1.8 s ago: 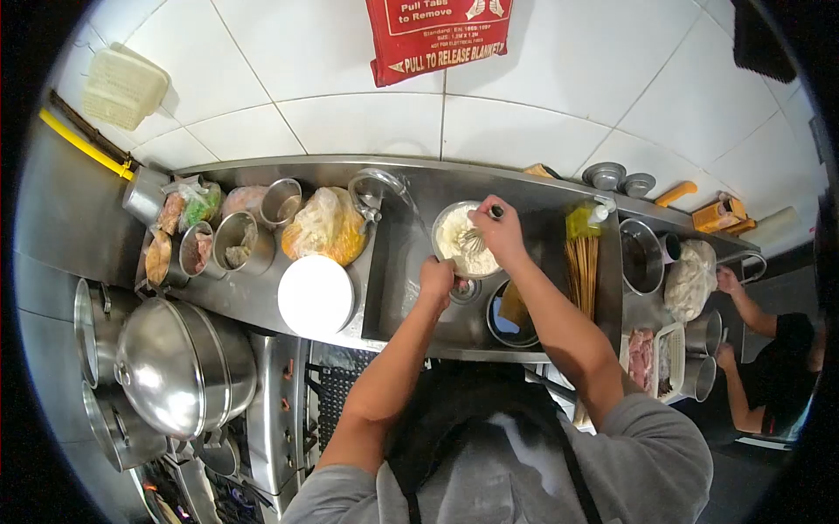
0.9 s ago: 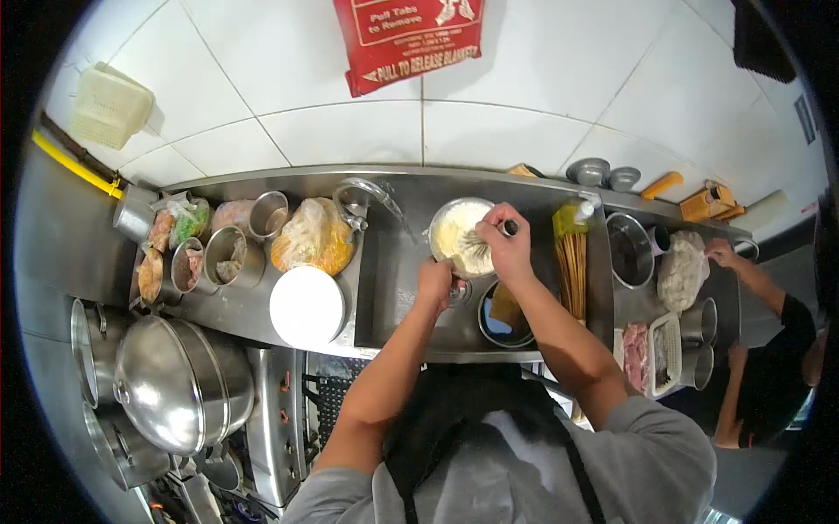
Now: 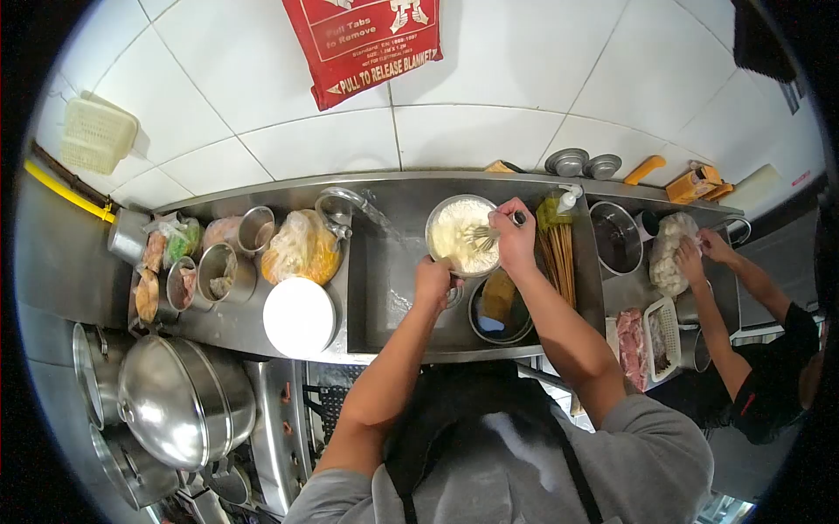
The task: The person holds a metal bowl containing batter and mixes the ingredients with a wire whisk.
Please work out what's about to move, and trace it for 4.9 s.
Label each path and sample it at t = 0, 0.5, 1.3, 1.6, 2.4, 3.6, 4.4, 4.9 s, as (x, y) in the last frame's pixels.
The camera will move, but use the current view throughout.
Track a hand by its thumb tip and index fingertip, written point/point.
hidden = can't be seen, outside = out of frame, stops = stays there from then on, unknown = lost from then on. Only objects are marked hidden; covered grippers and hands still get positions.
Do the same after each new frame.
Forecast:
wire whisk: (496, 231) (476, 242) (476, 212) (474, 217) (483, 204) (465, 238) (481, 224) (484, 221)
left hand: (450, 261)/(450, 255) (444, 258)/(446, 254) (443, 266)/(443, 260) (441, 264)/(443, 260) (445, 270)/(446, 264) (439, 274)/(443, 269) (452, 269)/(453, 264) (450, 270)/(451, 263)
right hand: (495, 214)/(503, 218) (473, 232)/(486, 236) (467, 192)/(476, 195) (464, 196)/(473, 199) (479, 161)/(486, 175) (457, 208)/(469, 221) (474, 203)/(485, 213) (481, 197)/(491, 206)

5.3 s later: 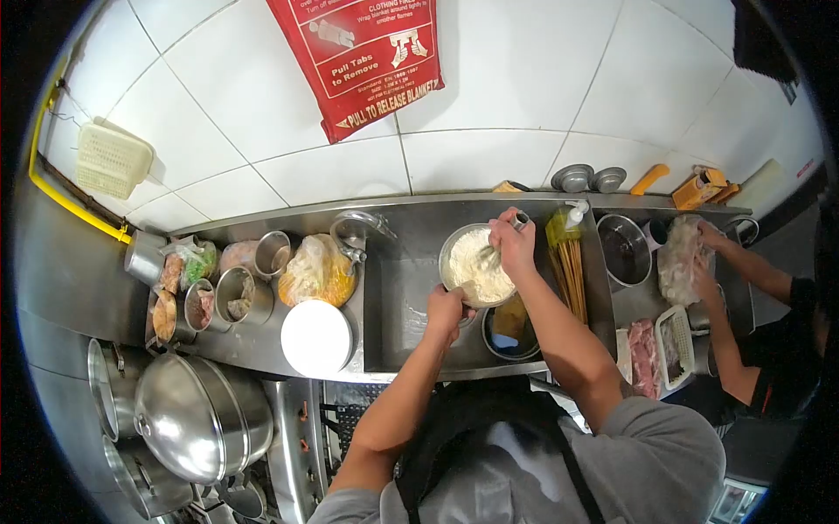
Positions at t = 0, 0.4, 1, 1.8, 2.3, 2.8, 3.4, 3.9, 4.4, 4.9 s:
metal bowl of batter: (478, 265) (476, 263) (472, 265) (484, 290) (465, 298) (455, 298) (460, 300) (465, 293) (471, 300) (461, 292)
wire whisk: (499, 244) (496, 250) (513, 259) (516, 300) (497, 307) (489, 305) (496, 305) (483, 298) stops
left hand: (463, 292)/(462, 286) (459, 289)/(459, 283) (441, 286)/(444, 280) (409, 259)/(409, 256) (422, 242)/(427, 251) (421, 260)/(419, 272) (430, 281)/(455, 281) (432, 278)/(459, 281) (440, 289)/(463, 289) (429, 281)/(455, 278)
right hand: (494, 220)/(504, 229) (484, 224)/(495, 231) (510, 265)/(503, 245) (508, 293)/(504, 291) (489, 299)/(488, 297) (480, 297)/(476, 294) (503, 299)/(508, 308) (506, 254)/(499, 277) (493, 259)/(496, 281) (481, 264)/(487, 281)

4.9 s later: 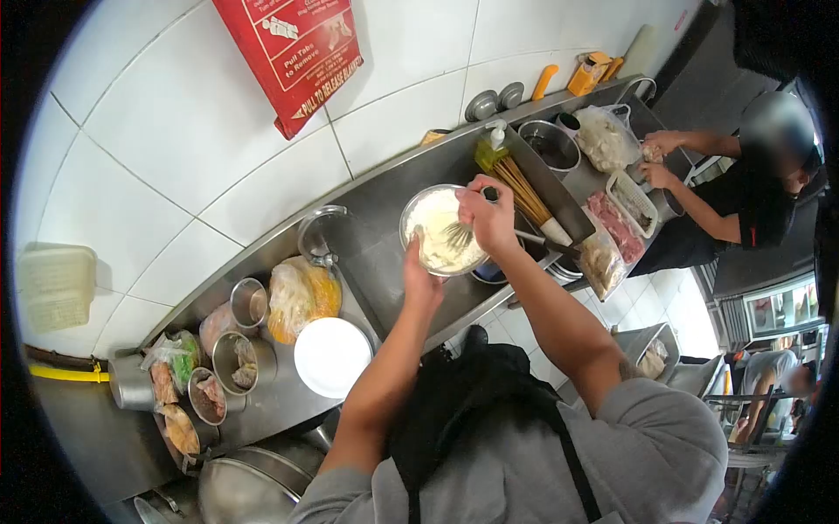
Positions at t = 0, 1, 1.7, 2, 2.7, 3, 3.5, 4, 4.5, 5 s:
metal bowl of batter: (444, 231) (438, 230) (436, 233) (442, 237) (433, 240) (427, 242) (436, 244) (435, 239) (431, 240) (437, 246)
wire whisk: (471, 220) (456, 220) (459, 224) (473, 219) (445, 232) (442, 233) (456, 223) (451, 217) (462, 219) (451, 225)
left hand: (415, 234)/(432, 224) (410, 236)/(427, 226) (406, 242)/(424, 232) (408, 244)/(426, 232) (400, 246)/(420, 236) (395, 250)/(413, 238) (400, 247)/(419, 237) (400, 246)/(418, 238) (397, 248)/(416, 236) (404, 253)/(421, 243)
right hand: (458, 189)/(469, 199) (449, 190)/(457, 198) (458, 188)/(467, 197) (465, 186)/(473, 189) (429, 206)/(442, 214) (425, 207)/(439, 211) (442, 191)/(451, 199) (443, 191)/(450, 197) (456, 191)/(465, 194) (446, 203)/(456, 202)

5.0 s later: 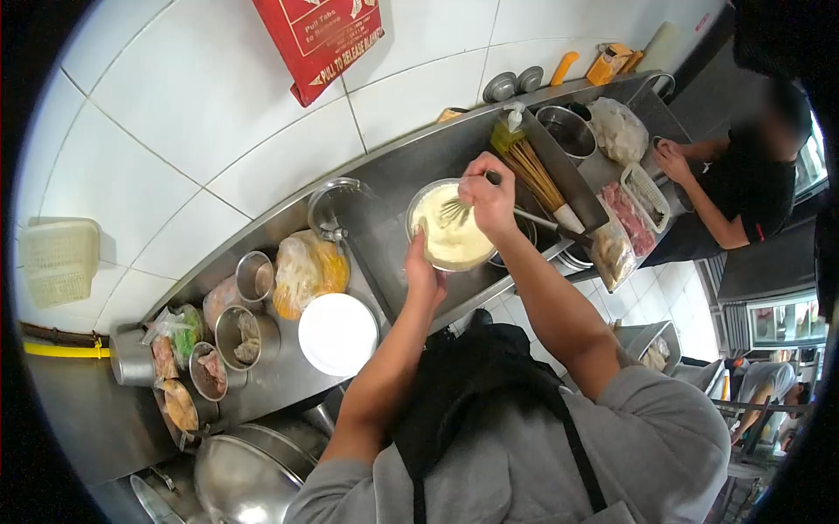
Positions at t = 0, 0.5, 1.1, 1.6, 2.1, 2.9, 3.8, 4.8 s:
metal bowl of batter: (451, 224) (446, 225) (442, 227) (443, 225) (437, 219) (449, 224) (473, 227) (452, 212)
wire whisk: (468, 202) (456, 215) (464, 207) (460, 203) (446, 209) (468, 201) (489, 202) (454, 219)
left hand: (417, 230)/(434, 220) (410, 230)/(429, 220) (407, 232)/(426, 222) (404, 228)/(422, 217) (403, 228)/(420, 217) (408, 229)/(426, 219) (436, 231)/(448, 223) (414, 216)/(436, 207)
right hand: (464, 179)/(474, 179) (447, 190)/(457, 189) (450, 187)/(456, 190) (444, 187)/(450, 189) (432, 196)/(440, 196) (452, 184)/(458, 180) (479, 161)/(489, 177) (445, 189)/(464, 199)

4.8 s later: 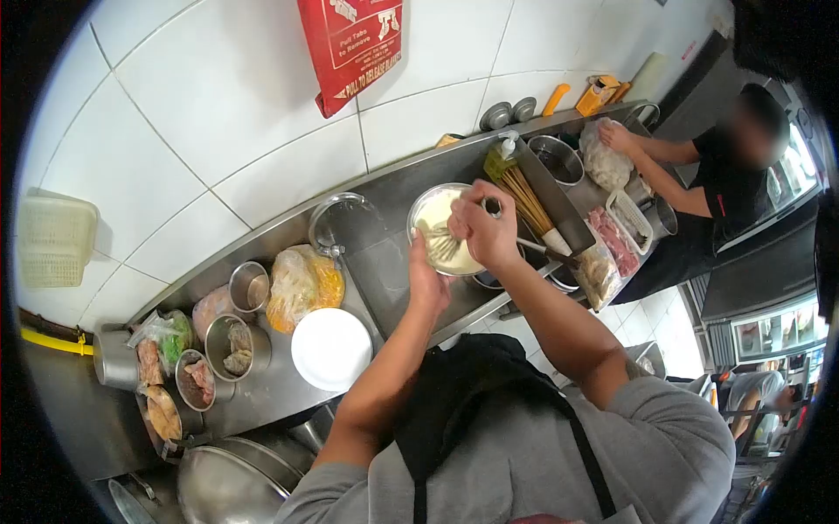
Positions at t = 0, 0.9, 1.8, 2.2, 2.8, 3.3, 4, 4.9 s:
metal bowl of batter: (452, 229) (439, 252) (425, 238) (441, 250) (451, 248) (435, 251) (440, 246) (431, 253)
wire whisk: (460, 232) (441, 206) (464, 250) (468, 212) (442, 222) (468, 244) (455, 228) (452, 252)
left hand: (417, 231)/(436, 225) (404, 259)/(416, 251) (397, 248)/(403, 235) (409, 258)/(421, 248) (420, 254)/(431, 246) (399, 257)/(417, 248) (401, 256)/(418, 247) (397, 265)/(409, 256)
right hand: (454, 205)/(470, 214) (431, 162)/(443, 168) (471, 216)/(478, 232) (467, 167)/(477, 182) (425, 186)/(434, 200) (466, 206)/(477, 216) (451, 198)/(462, 210) (466, 262)/(463, 254)

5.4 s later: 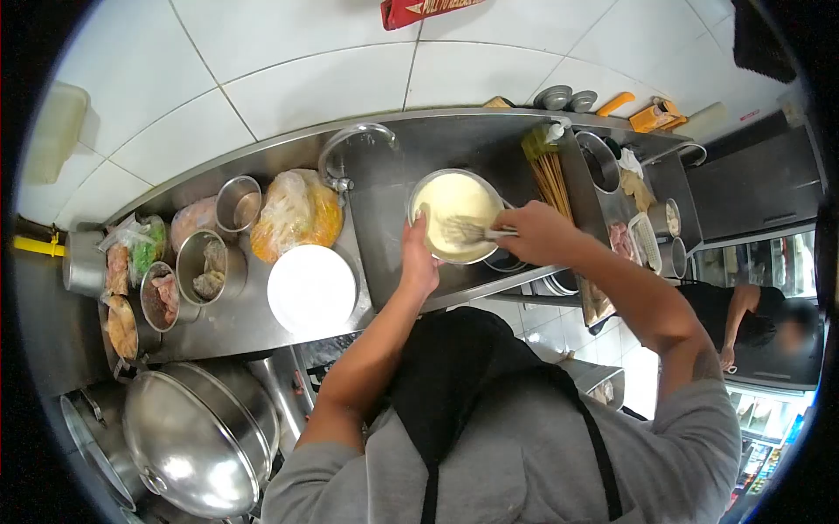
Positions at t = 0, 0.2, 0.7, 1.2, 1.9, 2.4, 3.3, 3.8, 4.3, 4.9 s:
metal bowl of batter: (456, 216) (457, 209) (459, 210) (460, 212) (457, 209) (447, 204) (442, 201) (428, 199) (426, 195) (460, 194)
wire whisk: (488, 233) (485, 225) (499, 228) (505, 211) (500, 199) (481, 202) (477, 197) (463, 208) (477, 199) (499, 210)
left hand: (419, 213)/(434, 208) (422, 208)/(433, 204) (422, 204)/(434, 195) (420, 205)/(429, 197) (414, 207)/(428, 199) (407, 203)/(425, 198) (405, 201)/(423, 195) (392, 201)/(408, 194) (385, 193)/(403, 185) (425, 191)/(440, 185)
right hand: (504, 224)/(506, 218) (501, 224)/(502, 215) (511, 234)/(513, 225) (512, 216)/(511, 206) (503, 214)/(502, 206) (493, 213)/(492, 204) (492, 206)/(492, 199) (479, 210)/(479, 204) (484, 198)/(486, 196) (510, 220)/(509, 215)

